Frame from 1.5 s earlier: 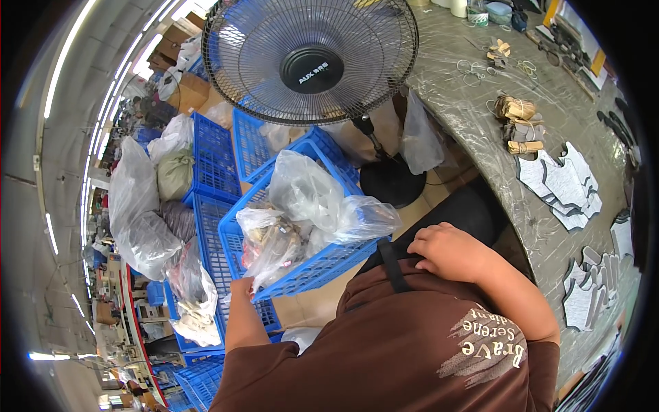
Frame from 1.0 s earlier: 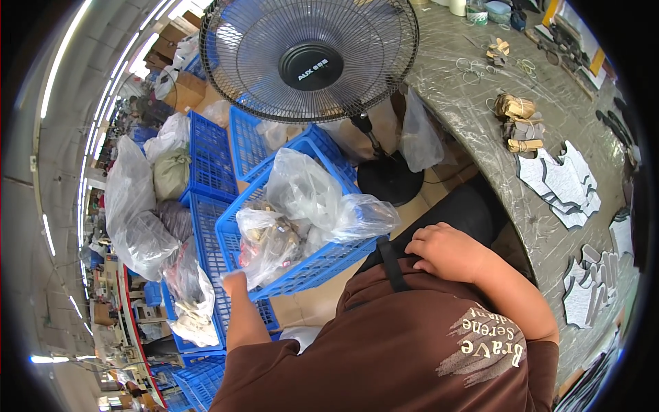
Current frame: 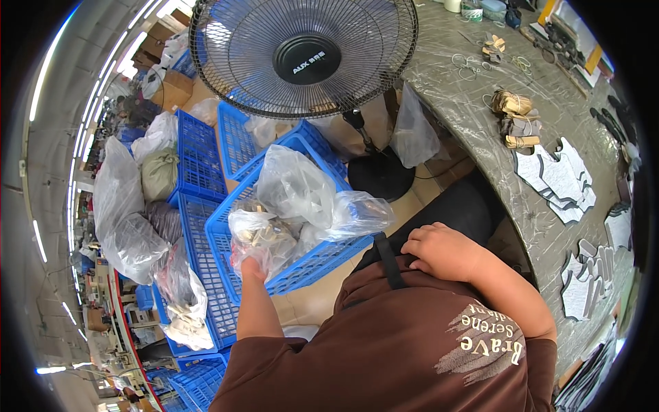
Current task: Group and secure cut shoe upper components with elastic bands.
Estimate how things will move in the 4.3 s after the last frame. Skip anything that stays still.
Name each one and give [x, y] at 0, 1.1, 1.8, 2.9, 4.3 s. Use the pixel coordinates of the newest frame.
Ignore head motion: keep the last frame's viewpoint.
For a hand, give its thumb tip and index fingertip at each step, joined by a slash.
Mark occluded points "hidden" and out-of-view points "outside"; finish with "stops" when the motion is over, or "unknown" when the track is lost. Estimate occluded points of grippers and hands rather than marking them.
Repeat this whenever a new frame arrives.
banded bundle of grey strips: hidden [397, 182] [529, 182] [519, 176] [519, 187]
clear plastic bag of strip bundles: [262, 237] [271, 228] hidden hidden hidden
left hand: [256, 248]/[260, 244] [385, 199]/[393, 173] [522, 167]/[522, 184] [509, 168]/[508, 183] [512, 175]/[510, 187]
right hand: [414, 267]/[409, 254] [446, 225]/[452, 187] [536, 199]/[547, 192] [513, 191]/[530, 186] [516, 209]/[525, 201]

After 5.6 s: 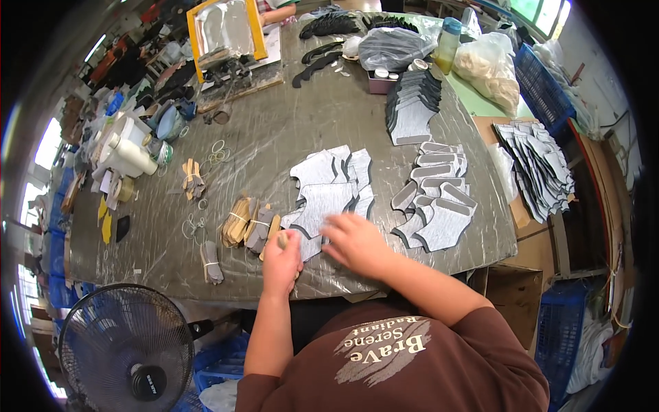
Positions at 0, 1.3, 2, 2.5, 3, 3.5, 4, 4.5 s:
small stack of tan-backed grey strips: [282, 242] [343, 275] [341, 281] [340, 282] [334, 274] [336, 278] [310, 263] [317, 262]
light grey shoe upper panel: [325, 204] [354, 250] stops
left hand: [294, 234]/[296, 237] [342, 280]/[350, 255] [344, 284]/[350, 260] [345, 283]/[350, 265] [342, 277]/[348, 266] [344, 275]/[345, 262] [319, 261]/[323, 255] [333, 263]/[335, 258]
right hand: [326, 251]/[324, 230] [354, 269]/[352, 272] [352, 271]/[351, 278] [351, 273]/[351, 277] [347, 271]/[343, 275] [349, 267]/[349, 272] [353, 260]/[355, 261] [355, 269]/[360, 266]

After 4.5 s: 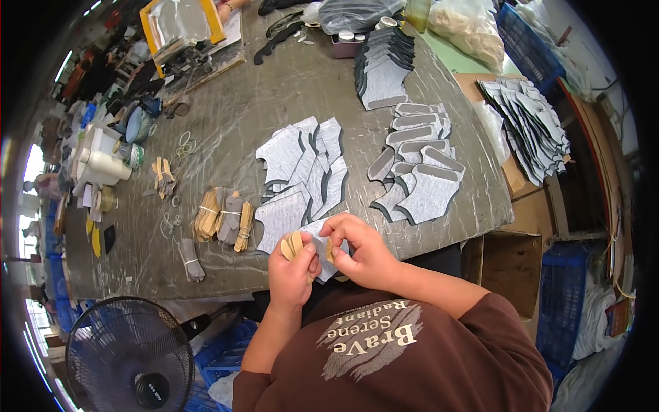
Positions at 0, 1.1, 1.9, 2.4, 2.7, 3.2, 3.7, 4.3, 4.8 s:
small stack of tan-backed grey strips: [292, 246] [287, 247] [294, 250] [305, 250] [273, 230] [292, 246] [327, 250] [327, 260] [324, 272]
light grey shoe upper panel: [320, 250] [330, 263] [330, 264] [334, 263] [400, 222] [412, 188] [419, 190] stops
light grey shoe upper panel: [280, 217] [280, 217] [280, 217] [280, 217] [290, 214] [332, 234] [332, 218] stops
grey adhesive strip: [331, 248] [326, 239] [326, 239] [332, 238] [401, 198] [412, 165] [418, 168] stops
left hand: [309, 245]/[310, 240] [302, 248]/[302, 247] [305, 251]/[304, 254] [307, 250]/[303, 245] [280, 231]/[272, 223] [305, 249]/[298, 230] [332, 257]/[333, 229] [338, 265]/[338, 239] [336, 267]/[335, 259]
right hand: [332, 251]/[337, 247] [349, 266]/[350, 252] [350, 266]/[355, 255] [350, 260]/[355, 239] [420, 200]/[419, 188] [416, 194]/[414, 167] [342, 247]/[343, 247] [339, 253]/[340, 257] [339, 257]/[341, 264]

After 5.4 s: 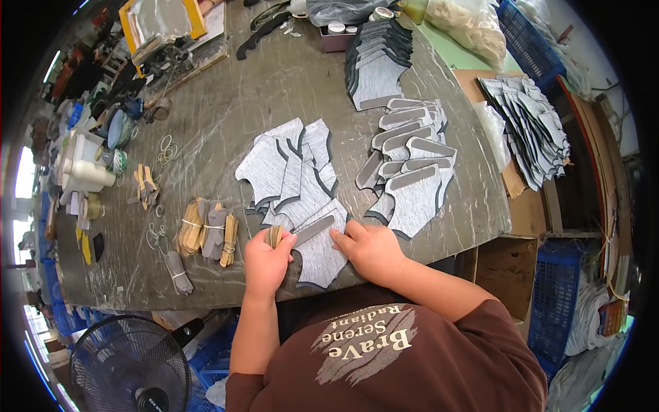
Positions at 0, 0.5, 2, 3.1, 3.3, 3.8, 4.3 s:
small stack of tan-backed grey strips: [274, 237] [276, 234] [270, 252] [304, 257] [308, 262] [313, 271] [302, 265]
light grey shoe upper panel: [320, 249] [320, 250] [315, 259] [415, 216] stops
grey adhesive strip: [312, 231] [312, 230] [312, 232] [411, 193] stops
left hand: [292, 237]/[289, 238] [294, 235]/[290, 238] [286, 243]/[282, 238] [288, 255]/[309, 234] [315, 269]/[309, 235] [320, 285]/[320, 243] [307, 261]/[326, 245]
right hand: [341, 250]/[335, 236] [348, 252]/[340, 238] [332, 231]/[341, 223] [315, 260]/[314, 258] [318, 262]/[320, 263] [324, 274]/[323, 271] [321, 271]/[322, 273]

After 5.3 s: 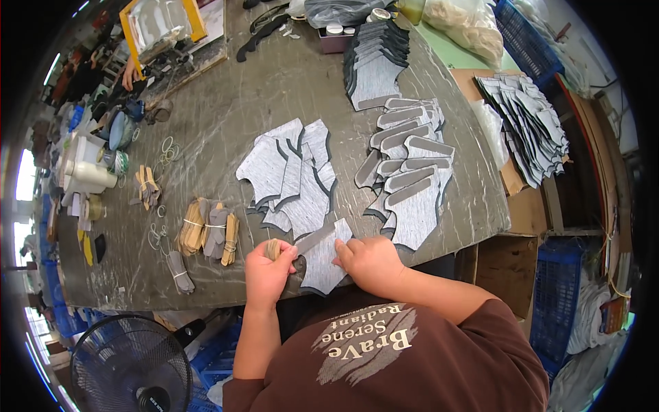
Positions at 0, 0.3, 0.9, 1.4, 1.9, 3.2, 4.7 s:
small stack of tan-backed grey strips: [272, 250] [280, 244] [286, 241] [273, 218] [255, 220] [310, 272] [250, 256]
light grey shoe upper panel: [323, 263] [323, 262] [323, 261] [377, 231] [400, 211] stops
light grey shoe upper panel: [262, 170] [262, 170] [262, 170] [262, 170] [270, 177] [357, 247] [357, 247]
grey adhesive strip: [314, 238] [320, 236] [320, 235] [377, 206] [403, 182] stops
left hand: [292, 247]/[289, 250] [299, 245]/[297, 248] [298, 244]/[293, 247] [291, 222]/[282, 212] [255, 218]/[254, 201] [327, 281]/[316, 241] [270, 244]/[267, 241]
right hand: [338, 264]/[343, 248] [337, 264]/[342, 248] [338, 265]/[344, 249] [398, 207]/[395, 190] [416, 193]/[407, 193] [318, 272]/[318, 273] [506, 228]/[513, 222]

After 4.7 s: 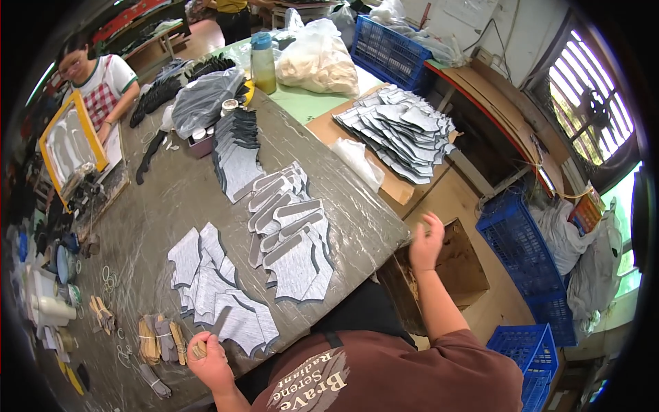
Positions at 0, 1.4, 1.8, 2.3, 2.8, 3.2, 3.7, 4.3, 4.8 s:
small stack of tan-backed grey strips: [199, 350] [205, 352] [206, 338] [207, 337] [211, 342] [210, 356] [218, 343] [237, 342] [221, 347]
light grey shoe upper panel: [245, 324] [224, 346] [229, 344] [232, 343] [232, 343] [238, 344] [273, 295] [292, 271] [292, 271]
light grey shoe upper panel: hidden hidden hidden hidden hidden [272, 350] [258, 338] [260, 350] [260, 350]
grey adhesive strip: [219, 321] [227, 330] [231, 323] [230, 323] [229, 322] [236, 328] [269, 271] [283, 249] [283, 249]
left hand: [211, 336]/[207, 335] [217, 345]/[217, 346] [219, 336]/[220, 338] [221, 336]/[221, 339] [218, 335]/[215, 336] [223, 344]/[219, 340] [219, 334]/[237, 332] [252, 358]/[226, 312] [230, 342]/[236, 324]
right hand: [418, 232]/[422, 223] [264, 343]/[250, 330] [266, 344]/[251, 333] [265, 342]/[251, 332] [263, 337]/[245, 319] [257, 321]/[249, 309] [285, 270]/[287, 253] [244, 339]/[244, 338] [245, 336]/[245, 339]

